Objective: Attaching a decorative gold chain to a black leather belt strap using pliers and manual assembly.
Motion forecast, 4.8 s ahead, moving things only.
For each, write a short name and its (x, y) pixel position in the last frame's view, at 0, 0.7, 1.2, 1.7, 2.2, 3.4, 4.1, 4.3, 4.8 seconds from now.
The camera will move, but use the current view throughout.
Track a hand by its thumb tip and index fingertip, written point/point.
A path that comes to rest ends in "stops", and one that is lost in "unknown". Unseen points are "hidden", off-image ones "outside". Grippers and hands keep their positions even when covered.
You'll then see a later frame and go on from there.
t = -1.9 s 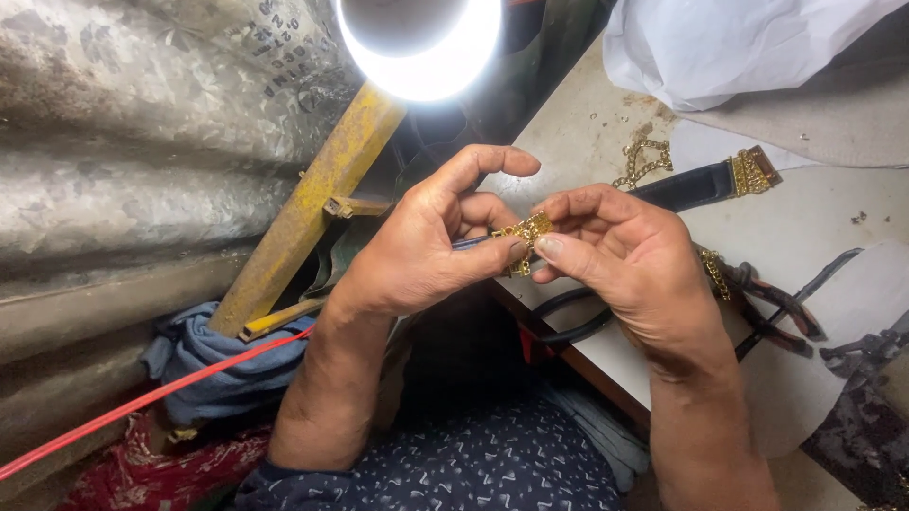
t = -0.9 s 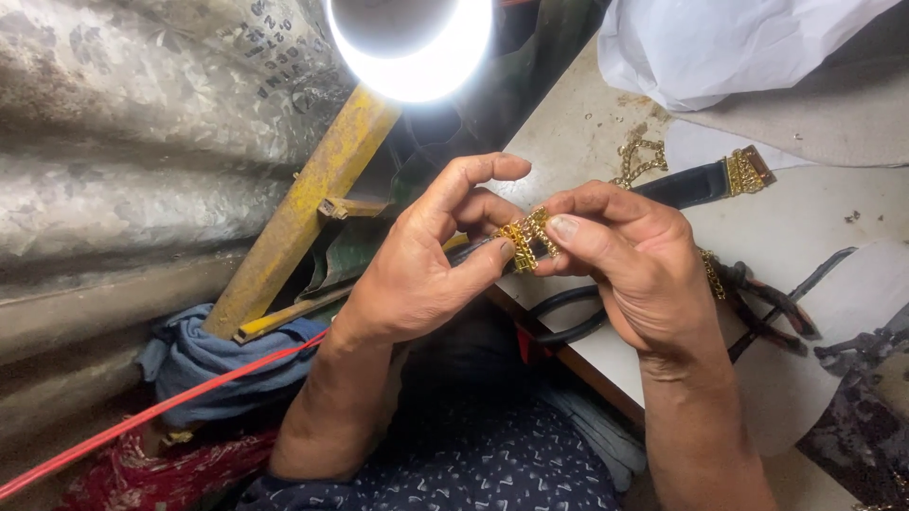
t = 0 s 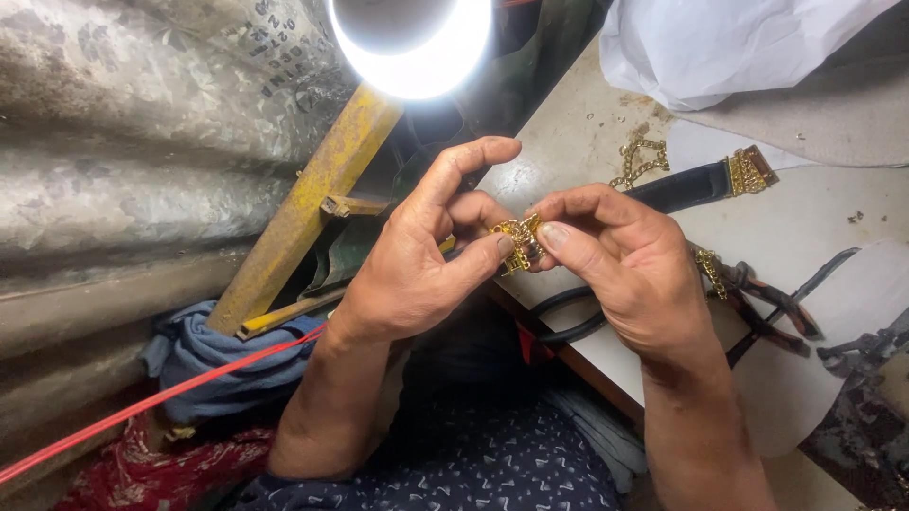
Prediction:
left hand: (513, 239)/(512, 148) (516, 241)/(518, 156) (515, 244)/(513, 157) (515, 241)/(516, 179) (514, 239)/(527, 231) (513, 247)/(514, 190) (513, 252)/(525, 188) (513, 249)/(525, 181) (515, 252)/(516, 178)

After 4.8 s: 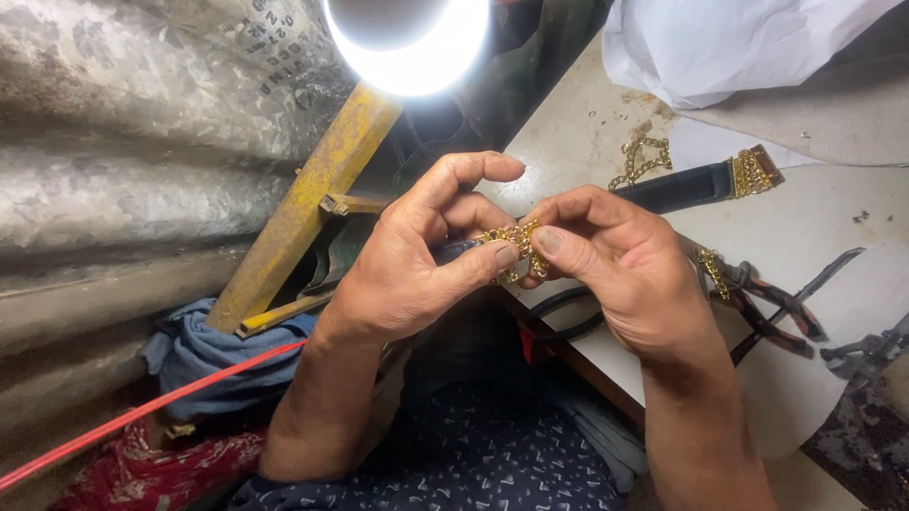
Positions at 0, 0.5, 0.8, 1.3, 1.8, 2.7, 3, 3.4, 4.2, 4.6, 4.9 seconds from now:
left hand: (516, 250)/(517, 175) (515, 252)/(511, 172) (521, 248)/(511, 164) (511, 236)/(504, 168) (514, 234)/(500, 170) (516, 241)/(507, 181) (520, 245)/(516, 181) (534, 254)/(514, 166) (517, 249)/(495, 126) (529, 251)/(511, 122) (509, 256)/(497, 138)
right hand: (538, 236)/(529, 227) (539, 240)/(529, 227) (537, 235)/(529, 220) (538, 230)/(532, 213) (540, 224)/(530, 212) (540, 232)/(538, 213) (541, 230)/(541, 209) (538, 230)/(536, 211) (529, 239)/(522, 228) (541, 234)/(531, 237) (549, 232)/(534, 236)

